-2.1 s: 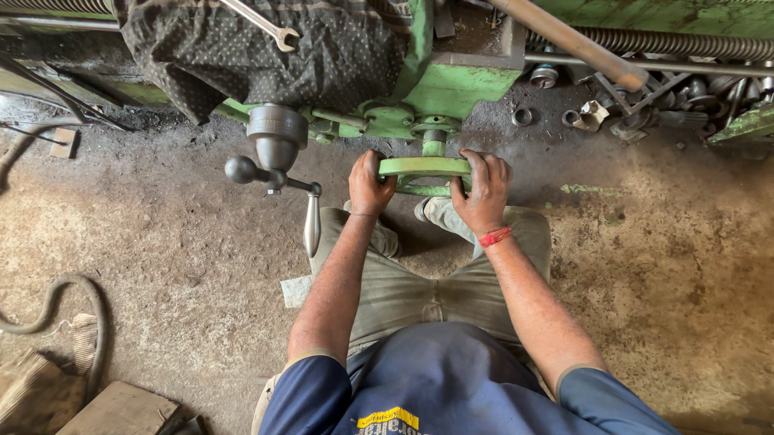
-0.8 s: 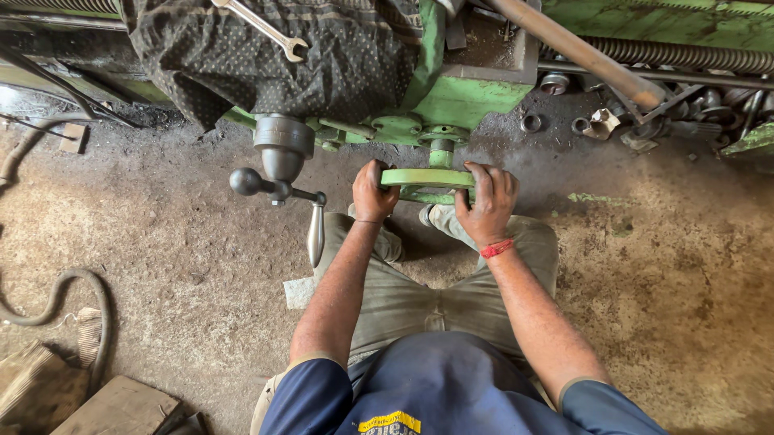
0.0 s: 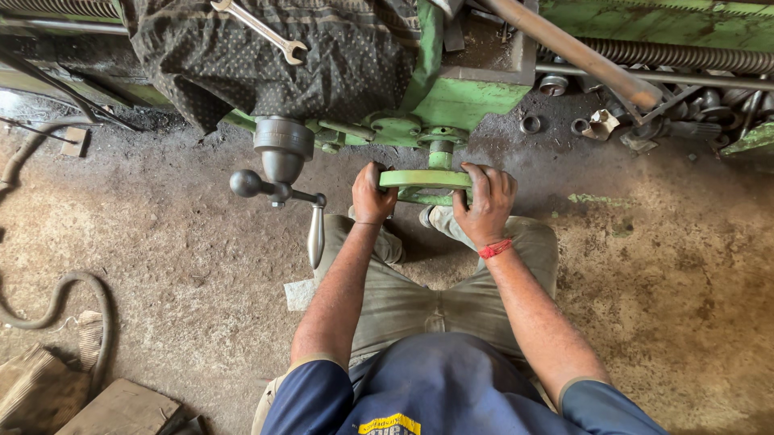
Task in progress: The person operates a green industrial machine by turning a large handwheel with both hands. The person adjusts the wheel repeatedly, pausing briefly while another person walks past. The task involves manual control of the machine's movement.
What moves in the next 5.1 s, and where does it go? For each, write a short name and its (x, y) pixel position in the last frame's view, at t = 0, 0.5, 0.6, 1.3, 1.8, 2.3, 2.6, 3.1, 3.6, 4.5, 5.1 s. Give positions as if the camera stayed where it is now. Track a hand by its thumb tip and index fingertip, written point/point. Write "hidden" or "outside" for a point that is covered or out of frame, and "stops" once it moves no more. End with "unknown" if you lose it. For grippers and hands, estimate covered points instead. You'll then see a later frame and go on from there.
left hand: (394, 173)/(384, 173) (394, 174)/(383, 173) (394, 173)/(383, 173) (392, 174)/(381, 172) (392, 174)/(381, 173) (390, 179)/(380, 174) (386, 180)/(377, 171) (387, 180)/(376, 171) (386, 179)/(374, 170) (403, 179)/(399, 158) (400, 177)/(392, 156)
right hand: (460, 189)/(466, 164) (459, 188)/(465, 165) (459, 188)/(465, 165) (456, 187)/(463, 164) (458, 185)/(463, 162) (457, 185)/(461, 162) (452, 184)/(456, 159) (448, 186)/(452, 160) (447, 186)/(452, 161) (441, 191)/(447, 154) (489, 189)/(499, 164)

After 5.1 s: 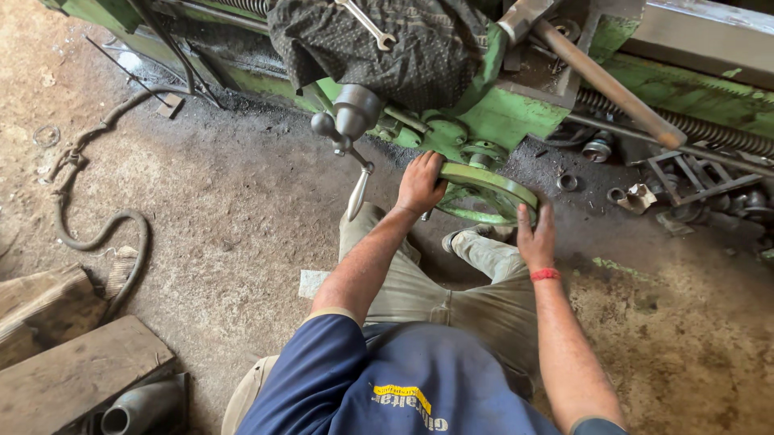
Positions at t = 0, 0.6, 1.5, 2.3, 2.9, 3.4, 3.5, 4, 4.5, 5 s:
left hand: (443, 180)/(441, 160) (444, 182)/(441, 162) (459, 191)/(436, 161) (463, 193)/(434, 163) (438, 186)/(430, 157) stops

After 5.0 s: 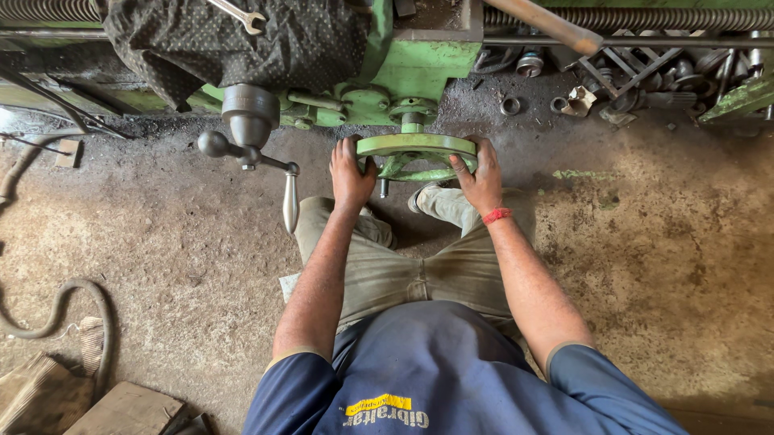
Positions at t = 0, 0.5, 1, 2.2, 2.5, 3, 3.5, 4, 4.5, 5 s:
left hand: (369, 162)/(358, 138) (371, 164)/(356, 139) (369, 163)/(355, 138) (363, 161)/(348, 138) (375, 163)/(367, 132) (390, 153)/(377, 129) (388, 148)/(371, 136) (388, 148)/(373, 137) (389, 151)/(373, 138) (389, 154)/(369, 139)
right hand: (450, 158)/(467, 141) (457, 157)/(471, 140) (462, 157)/(474, 144) (394, 155)/(412, 128) (403, 157)/(412, 127) (410, 159)/(415, 129) stops

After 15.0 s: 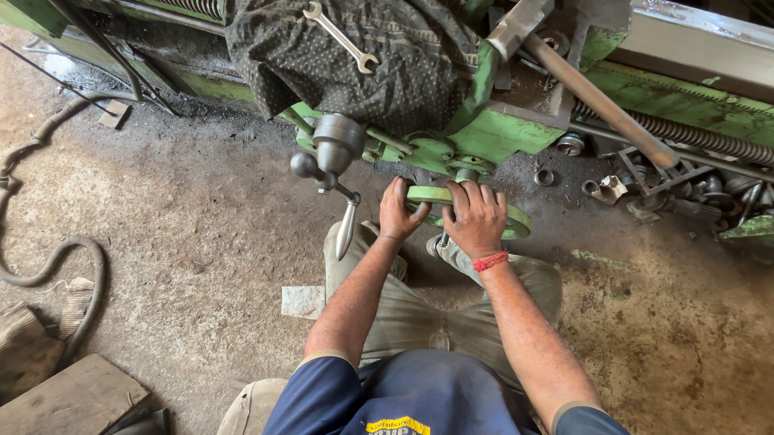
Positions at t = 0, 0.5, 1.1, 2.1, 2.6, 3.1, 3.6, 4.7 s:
right hand: (450, 204)/(451, 182) (450, 203)/(449, 182) (446, 205)/(447, 182) (476, 212)/(483, 188) (485, 213)/(495, 189) (493, 216)/(506, 195) stops

